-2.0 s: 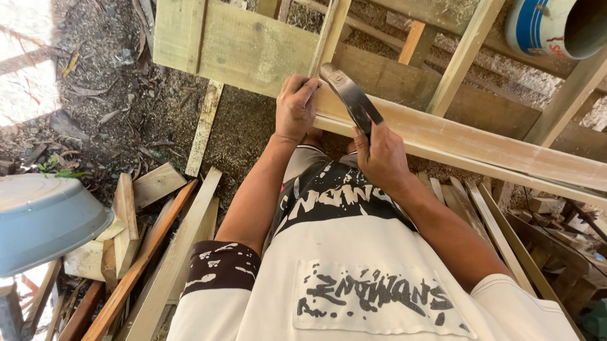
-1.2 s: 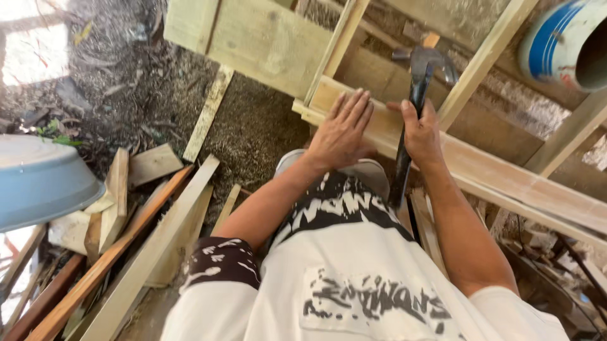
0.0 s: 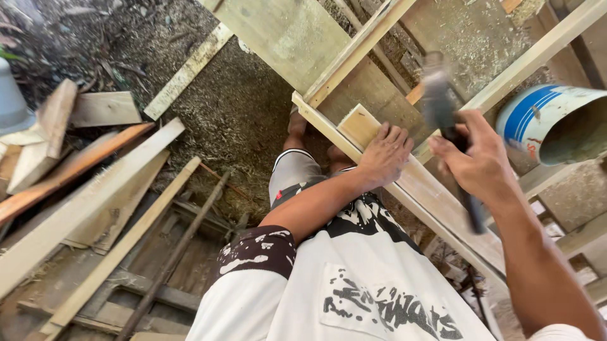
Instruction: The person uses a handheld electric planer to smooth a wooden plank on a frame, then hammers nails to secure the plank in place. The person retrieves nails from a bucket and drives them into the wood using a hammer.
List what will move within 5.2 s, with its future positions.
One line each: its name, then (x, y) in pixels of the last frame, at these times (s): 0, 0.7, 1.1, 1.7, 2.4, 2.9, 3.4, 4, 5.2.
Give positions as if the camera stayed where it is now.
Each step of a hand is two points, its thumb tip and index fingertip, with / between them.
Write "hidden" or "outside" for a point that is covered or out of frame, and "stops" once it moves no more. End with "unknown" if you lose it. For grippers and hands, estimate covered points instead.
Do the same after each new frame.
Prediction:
claw hammer with black handle: (450, 128) (393, 65) (396, 89) (398, 76) (464, 147) (436, 165) (436, 165) (434, 159) (425, 163)
long planed wooden plank: (432, 194) (438, 192) (440, 191) (438, 195) (414, 176) (409, 177) (411, 172) (415, 170) (445, 180)
left hand: (402, 160)/(405, 144) (416, 163)/(418, 153) (422, 165)/(423, 155) (423, 166)/(422, 159) (399, 147)/(388, 134) (389, 141)/(382, 126) (372, 138)/(378, 124) (381, 140)/(374, 124) (344, 155)/(372, 123)
right hand: (436, 138)/(447, 125) (378, 106)/(391, 80) (384, 111)/(400, 84) (381, 100)/(401, 77) (439, 160)/(455, 158) (420, 169)/(437, 171) (417, 169)/(432, 171) (415, 170)/(431, 176) (411, 171)/(425, 174)

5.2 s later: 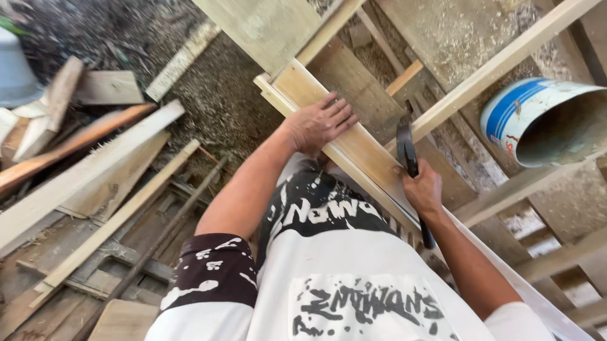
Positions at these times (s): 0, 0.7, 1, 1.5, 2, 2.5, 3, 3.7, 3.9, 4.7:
claw hammer with black handle: (410, 159) (412, 150) (406, 149) (338, 84) (357, 80) (374, 106) (329, 85) (400, 146) (398, 213) (370, 267)
long planed wooden plank: (391, 176) (375, 182) (356, 170) stops
left hand: (324, 146)/(354, 114) (322, 127)/(339, 91) (327, 124)/(343, 93) (322, 124)/(332, 107) (329, 128)/(347, 95) (328, 131)/(342, 102) (326, 136)/(335, 115) (323, 129)/(341, 98) (310, 144)/(335, 96) (450, 80)/(450, 76)
right hand: (394, 166)/(409, 170) (394, 159)/(409, 161) (391, 160)/(403, 159) (344, 110)/(352, 102) (354, 112)/(360, 101) (353, 116)/(356, 101) (338, 110)/(352, 101) (381, 157)/(391, 158) (386, 218)/(393, 221) (365, 266)/(367, 269)

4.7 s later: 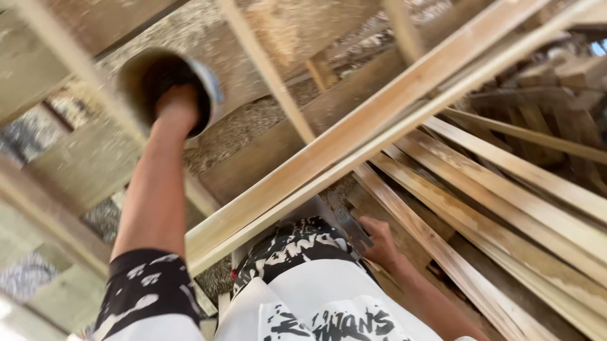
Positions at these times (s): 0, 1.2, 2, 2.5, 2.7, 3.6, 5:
claw hammer with black handle: (353, 227) (337, 208) (257, 201) (183, 246) (170, 271) (162, 279) (154, 278)
small metal nail: hidden hidden hidden (133, 290) (134, 284) (142, 278) (140, 276)
left hand: (189, 106)/(191, 101) (184, 82)/(190, 83) (167, 286)/(164, 277) (137, 283)/(132, 281) (137, 276)/(132, 273) (145, 274)/(140, 271) (143, 278)/(143, 276)
right hand: (348, 233)/(353, 231) (336, 218)/(339, 211) (260, 217)/(264, 209) (195, 261)/(199, 253) (181, 286)/(177, 283) (173, 293)/(172, 282) (167, 295)/(175, 279)

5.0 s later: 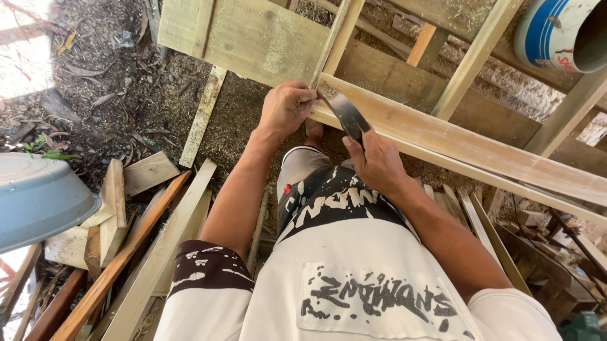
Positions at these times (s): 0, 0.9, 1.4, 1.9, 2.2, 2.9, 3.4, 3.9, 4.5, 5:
claw hammer with black handle: (349, 117) (365, 124) (363, 127) (374, 129) (358, 113) (341, 107) (352, 116) (334, 123) (453, 230) (415, 247)
left hand: (313, 101)/(316, 99) (320, 122)/(304, 86) (320, 120)/(308, 88) (320, 120)/(308, 87) (320, 120)/(309, 88) (320, 119)/(309, 88) (320, 118)/(309, 86) (316, 121)/(306, 88) (380, 114)/(387, 90) (558, 35)/(553, 35)
right hand: (348, 141)/(357, 136) (356, 148)/(357, 135) (353, 145)/(356, 138) (356, 144)/(361, 131) (351, 137)/(354, 129) (343, 133)/(351, 128) (342, 133)/(352, 124) (341, 141)/(354, 137) (445, 232)/(449, 230) (411, 250)/(412, 251)

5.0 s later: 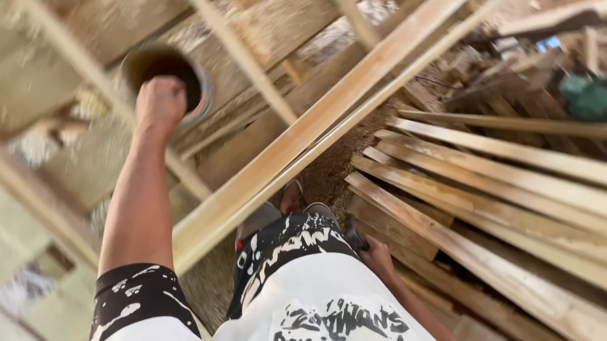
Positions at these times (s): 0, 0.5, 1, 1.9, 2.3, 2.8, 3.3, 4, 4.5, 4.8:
claw hammer with black handle: (356, 237) (353, 270) (371, 237) (366, 192) (347, 217) (328, 226) (315, 232) (284, 227) (258, 218) (246, 216)
small metal nail: hidden hidden hidden (209, 213) (178, 215) (144, 219) (199, 200) (216, 196) (214, 199) (215, 201)
left hand: (181, 92)/(184, 91) (195, 91)/(194, 91) (180, 86)/(173, 75) (194, 212)/(199, 208) (173, 217)/(174, 207) (137, 222)/(139, 215) (199, 201)/(200, 200) (216, 198)/(216, 195) (211, 201)/(211, 199) (213, 203)/(213, 200)
right hand: (355, 243)/(359, 241) (338, 263)/(343, 262) (360, 244)/(363, 244) (357, 207)/(366, 217) (336, 232)/(346, 238) (317, 240)/(325, 239) (300, 249)/(306, 248) (271, 243)/(283, 244) (253, 235)/(264, 222) (242, 235)/(249, 216)

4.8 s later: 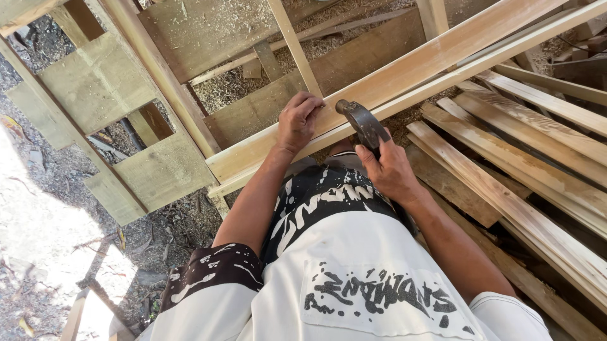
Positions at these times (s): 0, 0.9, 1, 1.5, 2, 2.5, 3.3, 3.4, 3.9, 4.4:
claw hammer with black handle: (366, 128) (341, 123) (344, 120) (372, 120) (404, 139) (394, 117) (481, 130) (477, 132) (488, 86) (471, 47)
left hand: (320, 106)/(321, 103) (317, 109)/(321, 104) (317, 108)/(321, 104) (321, 108)/(322, 103) (346, 137)/(307, 100) (340, 136)/(307, 102) (432, 97)/(410, 55) (431, 73)/(416, 39) (436, 85)/(430, 52) (455, 78)/(435, 44)
right hand: (359, 147)/(367, 130) (344, 142)/(355, 134) (346, 141)/(357, 135) (364, 136)/(371, 129) (395, 155)/(396, 142) (387, 132)/(388, 117) (469, 143)/(470, 145) (465, 149)/(466, 155) (471, 112)/(470, 98) (470, 72)/(466, 62)

